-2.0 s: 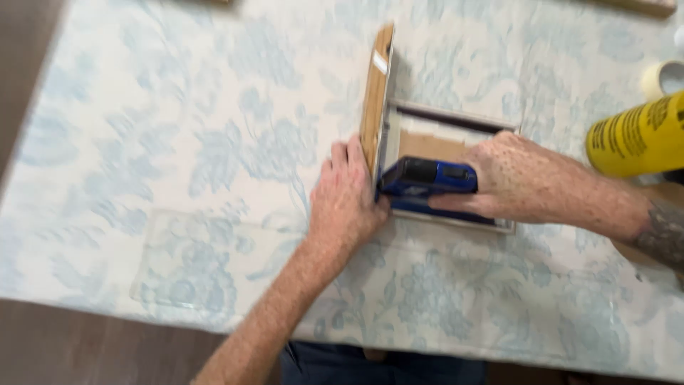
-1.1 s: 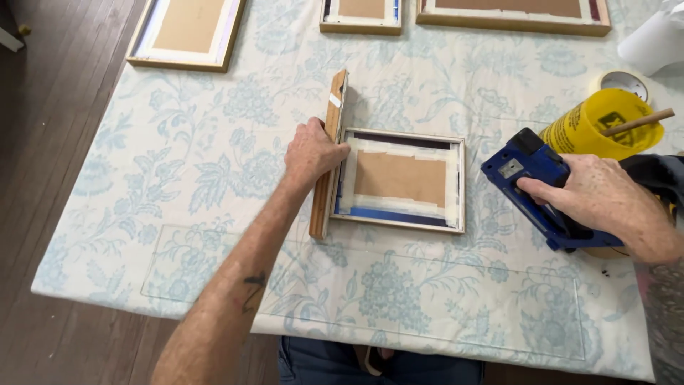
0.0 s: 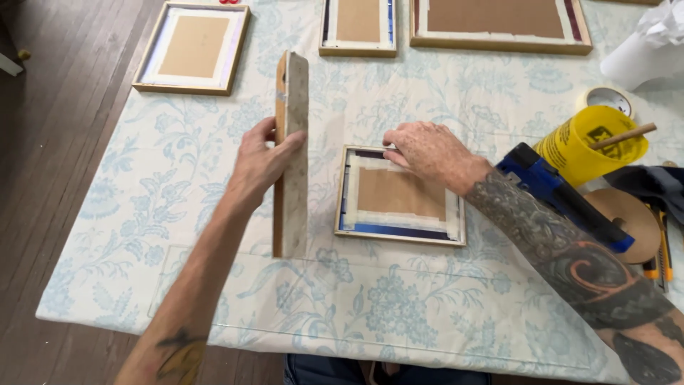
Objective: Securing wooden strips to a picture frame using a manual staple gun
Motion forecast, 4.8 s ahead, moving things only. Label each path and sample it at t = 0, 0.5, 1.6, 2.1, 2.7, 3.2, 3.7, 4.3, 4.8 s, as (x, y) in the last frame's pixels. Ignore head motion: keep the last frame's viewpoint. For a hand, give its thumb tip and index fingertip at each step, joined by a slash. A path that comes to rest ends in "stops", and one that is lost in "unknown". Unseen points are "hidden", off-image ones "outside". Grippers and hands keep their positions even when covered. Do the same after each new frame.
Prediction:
blue manual staple gun: (556, 201) (556, 201) (556, 201) (530, 198) (398, 128) (378, 136) (379, 135) (385, 136) (379, 135)
long wooden strip with white label: (291, 156) (266, 184) (327, 170) (340, 175) stops
small picture frame with blue edges and taped backing: (402, 195) (380, 160) (408, 178) stops
left hand: (307, 138)/(295, 127) (277, 153)/(273, 142) (341, 155)/(329, 149) (354, 167)/(332, 151) (353, 168)/(327, 148) (352, 166)/(330, 141) stops
right hand: (390, 155)/(394, 150) (415, 142)/(412, 129) (434, 217)/(458, 201) (502, 186)/(528, 152) (391, 139)/(386, 113) (371, 148)/(367, 126) (368, 149)/(369, 130) (372, 151)/(374, 133) (372, 149)/(371, 140)

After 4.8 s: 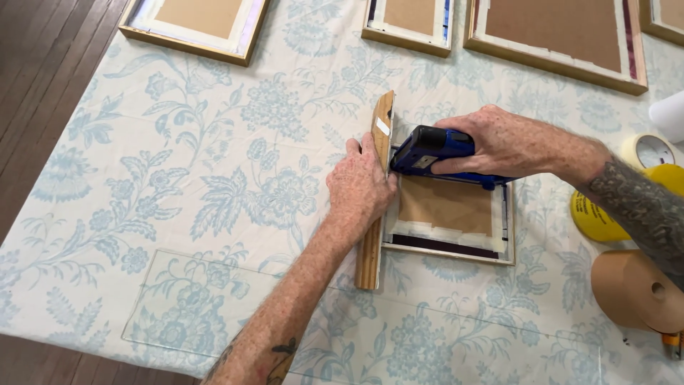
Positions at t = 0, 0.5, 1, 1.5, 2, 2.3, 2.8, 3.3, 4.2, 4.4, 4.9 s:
blue manual staple gun: (444, 155) (445, 158) (447, 157) (444, 158) (443, 157) (443, 158) (446, 157) (441, 157) (449, 215) (447, 217) (442, 221)
left hand: (394, 174)/(368, 142) (392, 175)/(369, 143) (391, 178)/(371, 149) (392, 178)/(371, 147) (391, 177)/(370, 146) (392, 176)/(370, 147) (391, 177)/(371, 148) (392, 176)/(365, 140) (389, 210)/(364, 156) (392, 194)/(366, 160) (391, 194)/(367, 168)
right hand: (436, 172)/(431, 159) (436, 177)/(435, 160) (439, 173)/(451, 166) (443, 173)/(454, 166) (445, 174)/(461, 168) (446, 174)/(460, 168) (442, 174)/(458, 171) (436, 175)/(468, 178) (445, 238)/(482, 230) (444, 241)/(478, 229) (442, 244)/(451, 222)

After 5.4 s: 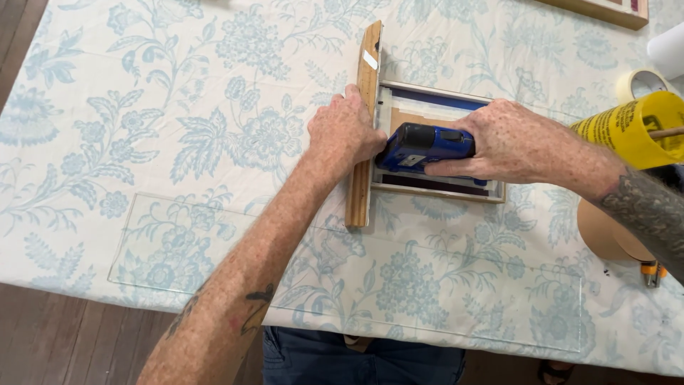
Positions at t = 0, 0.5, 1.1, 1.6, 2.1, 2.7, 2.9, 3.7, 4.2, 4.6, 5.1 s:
blue manual staple gun: (432, 151) (427, 152) (429, 151) (428, 152) (436, 151) (599, 187) (594, 169) (626, 174) stops
long wooden strip with white label: (364, 125) (364, 124) (365, 124) (365, 125) (372, 125) (366, 124) (367, 123) (362, 126) (353, 122) (324, 98) (361, 116)
small picture frame with blue edges and taped backing: (439, 142) (439, 142) (439, 142) (439, 142) (439, 142) (439, 142) (439, 142) (439, 142) (443, 143) (444, 145) (429, 131)
left hand: (376, 137)/(354, 104) (381, 143)/(353, 95) (375, 137)/(356, 99) (379, 138)/(358, 97) (377, 134)/(359, 98) (375, 153)/(354, 101) (377, 155)/(355, 93) (387, 98)/(361, 66) (380, 83)/(362, 70) (341, 52)/(323, 50) (384, 77)/(364, 52)
right hand: (430, 172)/(423, 144) (429, 173)/(447, 158) (426, 173)/(432, 151) (427, 173)/(439, 161) (433, 175)/(438, 152) (575, 183)/(610, 202) (578, 158)/(611, 165) (602, 147)/(637, 107) (445, 94)/(447, 88) (453, 92)/(453, 98) (484, 131)/(487, 127)

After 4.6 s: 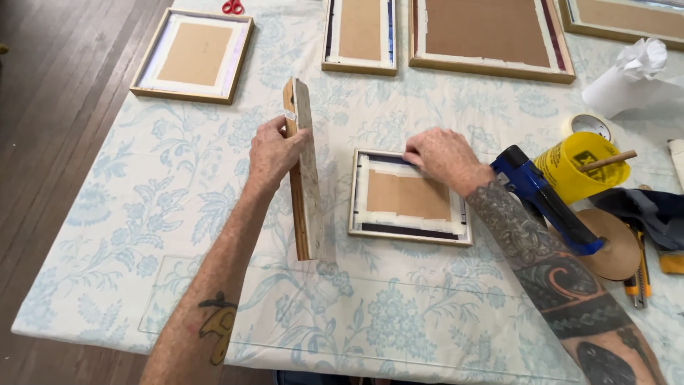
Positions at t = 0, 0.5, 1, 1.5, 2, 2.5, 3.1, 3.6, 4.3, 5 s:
blue manual staple gun: (543, 201) (543, 201) (521, 202) (427, 145) (397, 144) (392, 145) (386, 149) (383, 145) (390, 148) (393, 145)
long wooden strip with white label: (302, 171) (336, 181) (350, 190) (352, 192) stops
small picture frame with blue edges and taped backing: (410, 197) (399, 186) (401, 194) stops
left hand: (311, 138)/(299, 137) (348, 150)/(333, 134) (367, 164)/(347, 145) (368, 166)/(347, 143) (373, 168)/(346, 141) (370, 169)/(347, 143) (374, 170)/(349, 145) (371, 171)/(347, 143) (367, 173)/(351, 150) (367, 174)/(351, 153)
right hand: (407, 155)/(410, 159) (441, 182)/(444, 178) (501, 192)/(525, 166) (433, 159)/(433, 147) (403, 159)/(402, 146) (400, 161)/(404, 151) (401, 163)/(393, 145) (393, 162)/(401, 153) (394, 161)/(413, 160) (394, 160)/(416, 161)

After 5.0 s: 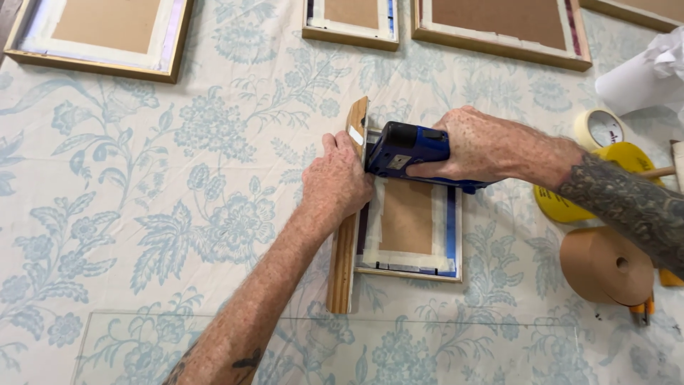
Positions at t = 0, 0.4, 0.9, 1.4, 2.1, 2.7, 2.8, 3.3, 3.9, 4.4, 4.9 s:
blue manual staple gun: (417, 156) (421, 156) (424, 232) (416, 225) (414, 220) (413, 222) (412, 220) (529, 245) (555, 234) (575, 248) (575, 241)
left hand: (367, 178)/(346, 150) (366, 179)/(345, 151) (364, 250)/(335, 182) (367, 244)/(335, 182) (365, 241)/(337, 182) (362, 242)/(335, 185) (361, 242)/(335, 185) (362, 222)/(337, 178) (398, 209)/(376, 163) (405, 205)/(373, 181) (357, 198)/(344, 182)
right hand: (410, 170)/(438, 172) (411, 175)/(441, 175) (419, 258)/(454, 248) (414, 248)/(448, 240) (414, 245)/(439, 232) (407, 247)/(442, 242) (407, 246)/(447, 243) (519, 261)/(558, 278) (546, 229)/(555, 229) (578, 235)/(586, 196) (471, 231)/(452, 227)

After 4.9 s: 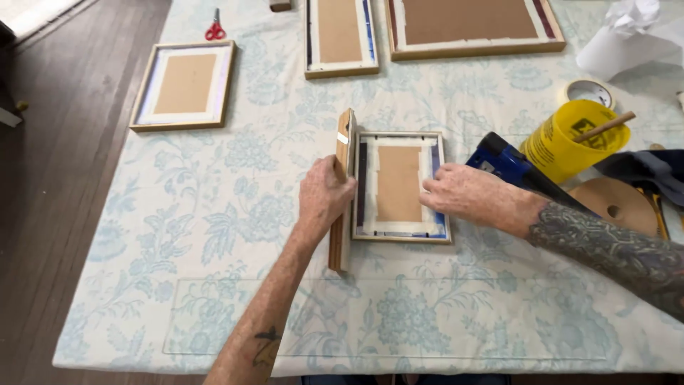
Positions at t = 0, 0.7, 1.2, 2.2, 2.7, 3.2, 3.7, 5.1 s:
blue manual staple gun: (515, 178) (515, 178) (515, 178) (515, 178) (505, 185) (453, 140) (379, 143) (375, 145)
long wooden strip with white label: (343, 190) (267, 181) (292, 189) (335, 195) (336, 198) (338, 199) (340, 198) (343, 201)
small picture frame with blue edges and taped backing: (400, 186) (364, 150) (361, 155) (388, 188) stops
left hand: (346, 183)/(336, 174) (274, 169)/(255, 145) (295, 175)/(280, 157) (349, 175)/(325, 154) (349, 169)/(328, 151) (350, 172)/(328, 148) (351, 171)/(327, 146) (356, 169)/(329, 147)
right hand: (452, 201)/(431, 198) (311, 158)/(331, 157) (416, 146)/(406, 145) (456, 200)/(457, 163) (493, 174)/(510, 147) (456, 148)/(452, 125) (380, 152)/(374, 132) (378, 155)/(373, 134)

